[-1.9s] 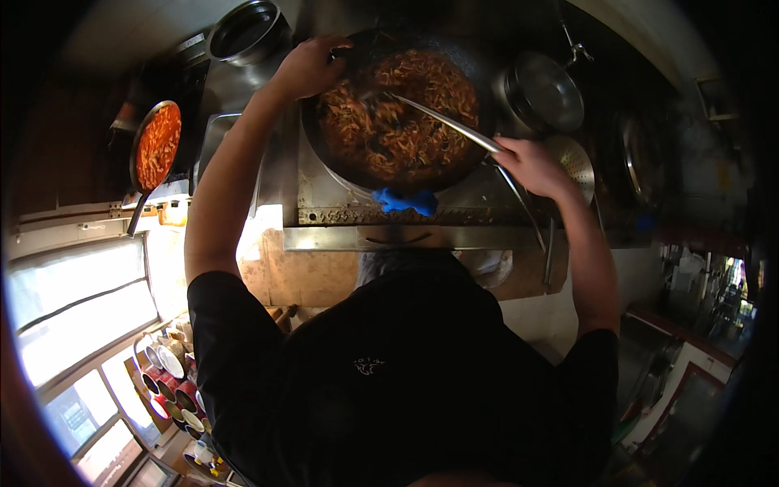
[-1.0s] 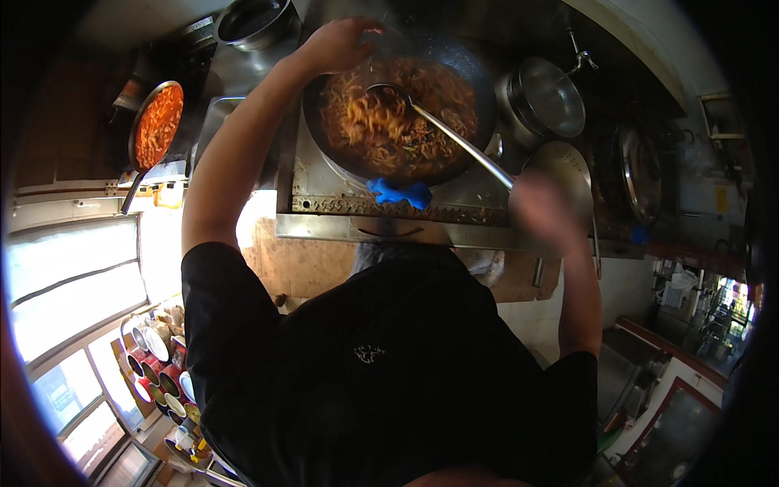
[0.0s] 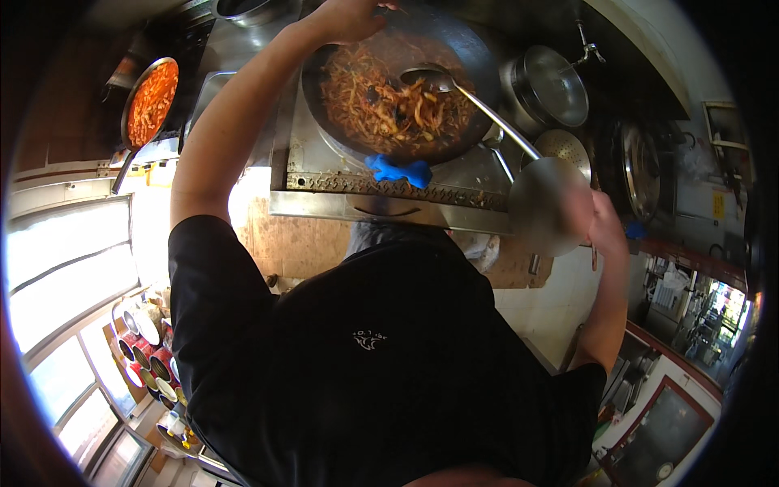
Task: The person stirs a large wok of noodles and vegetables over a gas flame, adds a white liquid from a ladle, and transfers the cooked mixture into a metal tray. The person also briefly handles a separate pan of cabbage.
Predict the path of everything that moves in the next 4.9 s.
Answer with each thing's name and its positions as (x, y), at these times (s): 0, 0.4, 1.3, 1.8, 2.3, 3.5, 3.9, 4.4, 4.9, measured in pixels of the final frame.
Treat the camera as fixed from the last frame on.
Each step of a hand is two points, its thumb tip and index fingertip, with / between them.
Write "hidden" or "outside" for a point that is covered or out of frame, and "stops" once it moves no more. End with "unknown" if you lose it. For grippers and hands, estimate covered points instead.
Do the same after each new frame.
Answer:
long metal ladle with wooden grip: (484, 110) (512, 167) (467, 58) (448, 99) (457, 87) (450, 84) (438, 94) (519, 124) (467, 111)
left hand: (383, 18)/(393, 4) (381, 14)/(385, 3) (363, 4)/outside (346, 8)/outside (372, 9)/outside (369, 8)/outside (347, 15)/(357, 3) (371, 14)/(381, 1) (374, 16)/(385, 2)
right hand: (570, 200)/(561, 194) (568, 219)/(569, 197) (491, 106)/(495, 104) (533, 137)/(529, 119) (493, 130)/(488, 133) (509, 149)/(500, 144) (487, 123)/(480, 129) (597, 187)/(589, 168) (503, 158)/(507, 147)

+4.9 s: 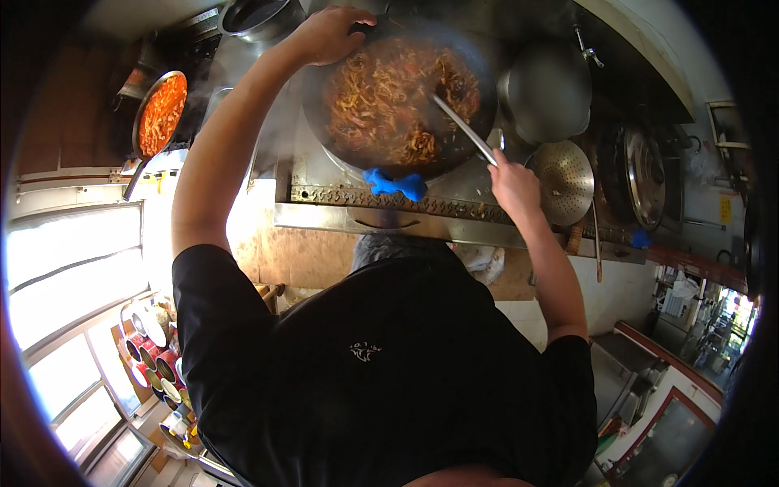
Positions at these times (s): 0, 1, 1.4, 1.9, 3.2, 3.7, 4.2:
long metal ladle with wooden grip: (460, 123) (407, 120) (482, 139) (528, 151) (482, 145) (465, 141) (458, 183)
left hand: (362, 35)/(373, 20) (355, 33)/(367, 18) (381, 24)/(388, 15) (376, 35)/(387, 22) (373, 53)/(383, 41) (375, 82)/(394, 65) (516, 101)/(518, 94)
right hand: (496, 169)/(501, 158) (478, 148)/(469, 129) (569, 161)/(557, 141) (588, 188)/(586, 168) (528, 190)/(531, 186) (494, 196)/(498, 192) (463, 228)/(463, 192)

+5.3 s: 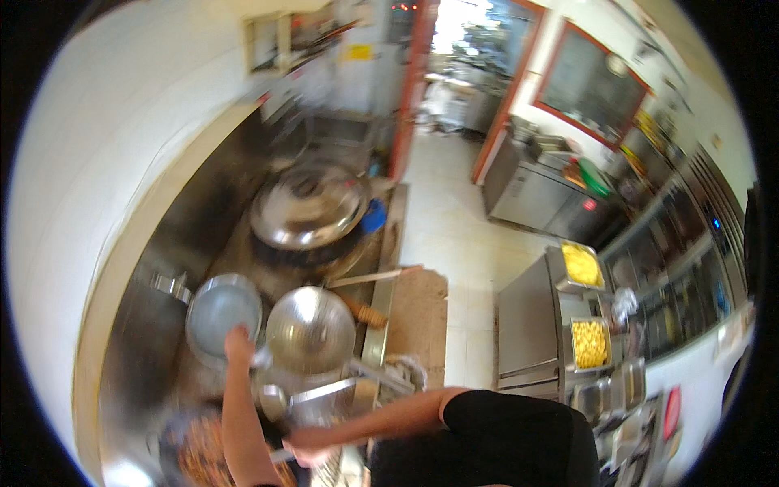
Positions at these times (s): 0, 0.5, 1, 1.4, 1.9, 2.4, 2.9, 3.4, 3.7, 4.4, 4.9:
long metal ladle with wooden grip: (278, 457) (259, 459) (249, 462) (218, 459) (222, 471) (278, 442) (216, 428) (257, 464) (226, 415) (279, 455) (266, 463)
left hand: (248, 338)/(245, 331) outside outside outside outside outside outside outside outside outside outside
right hand: (300, 457)/(299, 450) (314, 461)/(301, 441) (281, 473)/(276, 461) (261, 464)/(247, 451) (257, 480)/(264, 478) (296, 401)/(278, 411) (246, 441)/(249, 436) (287, 443)/(273, 437) (270, 425)/(265, 412) (341, 443)/(322, 430) (302, 475)/(296, 464)

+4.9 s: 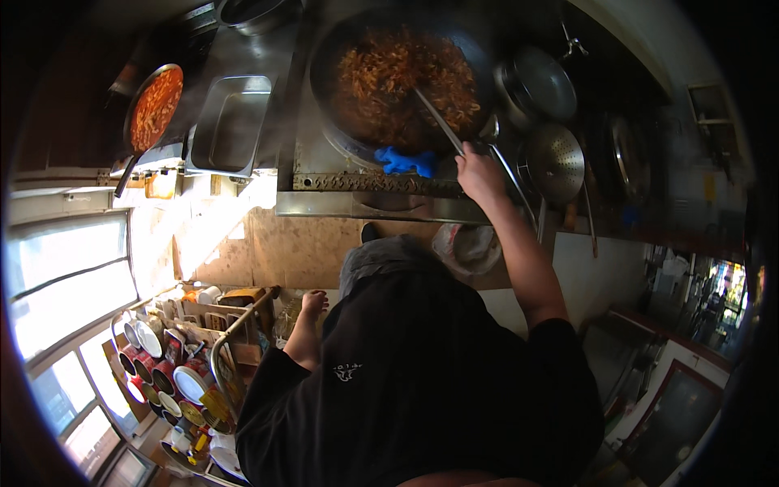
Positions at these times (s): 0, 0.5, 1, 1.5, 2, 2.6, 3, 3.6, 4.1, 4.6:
long metal ladle with wooden grip: (438, 119) (448, 128) (448, 133) (448, 133) (448, 133) (451, 129) (450, 131) (455, 107) (425, 98) (467, 124)
left hand: (324, 292)/(327, 291) (325, 258)/(329, 257) (348, 224)/(355, 220) (378, 229)/(384, 224) (422, 214)/(427, 210) (482, 202)/(489, 200) (450, 223)/(457, 221) (217, 256)/(219, 253) (224, 178)/(218, 179) (227, 170)/(222, 171)
right hand: (461, 159)/(467, 151) (494, 182)/(493, 191) (581, 61)/(594, 54) (573, 40)/(586, 36) (526, 185)/(521, 186) (507, 180)/(497, 191) (497, 183)/(490, 179) (506, 160)/(508, 149) (473, 167)/(475, 157) (463, 169)/(465, 176)

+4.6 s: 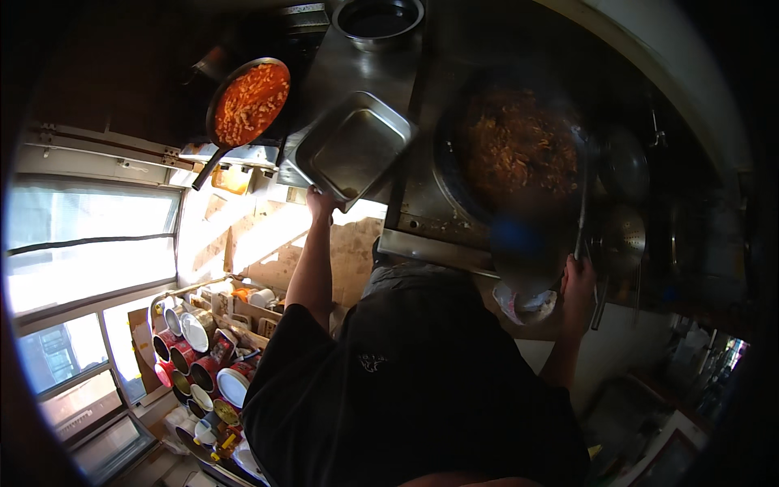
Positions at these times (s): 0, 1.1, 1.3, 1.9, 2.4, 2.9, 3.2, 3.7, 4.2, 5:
long metal ladle with wooden grip: (582, 219) (547, 207) (544, 210) (542, 201) (463, 156) (429, 165) (442, 153) (564, 240) (531, 224) (538, 189)
rectangular metal tray: (351, 149) (392, 139) stops
left hand: (329, 187)/(322, 186) (337, 160)/(339, 151) (339, 161)/(339, 147) (328, 179)/(329, 168) (339, 172)/(339, 161) (340, 173)/(342, 162) (323, 191)/(323, 185) (311, 286)/(310, 281) (332, 256)/(336, 254) (324, 272)/(328, 271)
right hand: (569, 258)/(569, 264) (540, 229)/(537, 243) (552, 234)/(543, 242) (561, 251)/(547, 252) (502, 224)/(490, 227) (443, 223)/(453, 209) (472, 228)/(464, 228) (560, 270)/(565, 275) (541, 266)/(531, 266) (560, 264)/(549, 259)

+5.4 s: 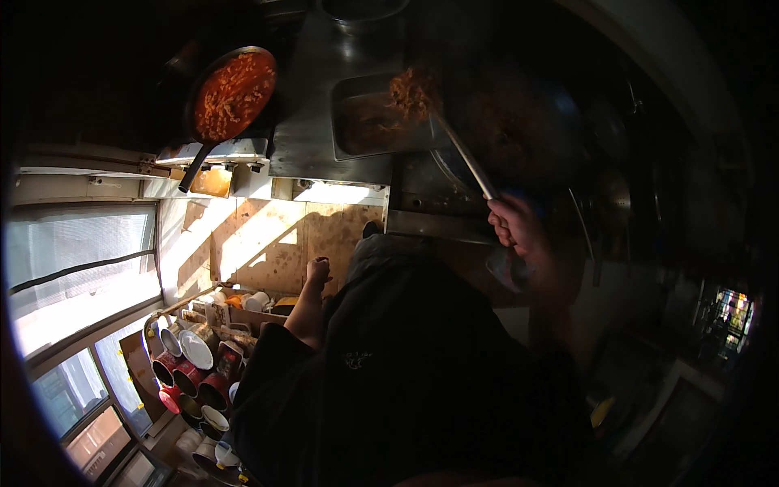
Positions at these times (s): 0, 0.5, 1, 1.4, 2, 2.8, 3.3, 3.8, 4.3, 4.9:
long metal ladle with wooden grip: (453, 136) (434, 140) (571, 150) (538, 171) (543, 163) (448, 133) (421, 131) (463, 124) (548, 161) (532, 154)
left hand: (329, 261)/(332, 258) (328, 242)/(331, 239) (325, 197)/(327, 192) (332, 171)/(322, 155) (335, 165)/(331, 153) (344, 168)/(338, 154) (336, 178)/(332, 170) (326, 195)/(326, 186) (310, 225)/(311, 216) (317, 257)/(320, 254)
right hand: (495, 204)/(487, 202) (478, 196)/(469, 197) (566, 193)/(572, 191) (542, 197)/(541, 203) (565, 214)/(554, 211) (504, 194)/(494, 200) (481, 185)/(479, 175) (506, 204)/(499, 192) (550, 181)/(549, 188) (556, 192)/(543, 191)

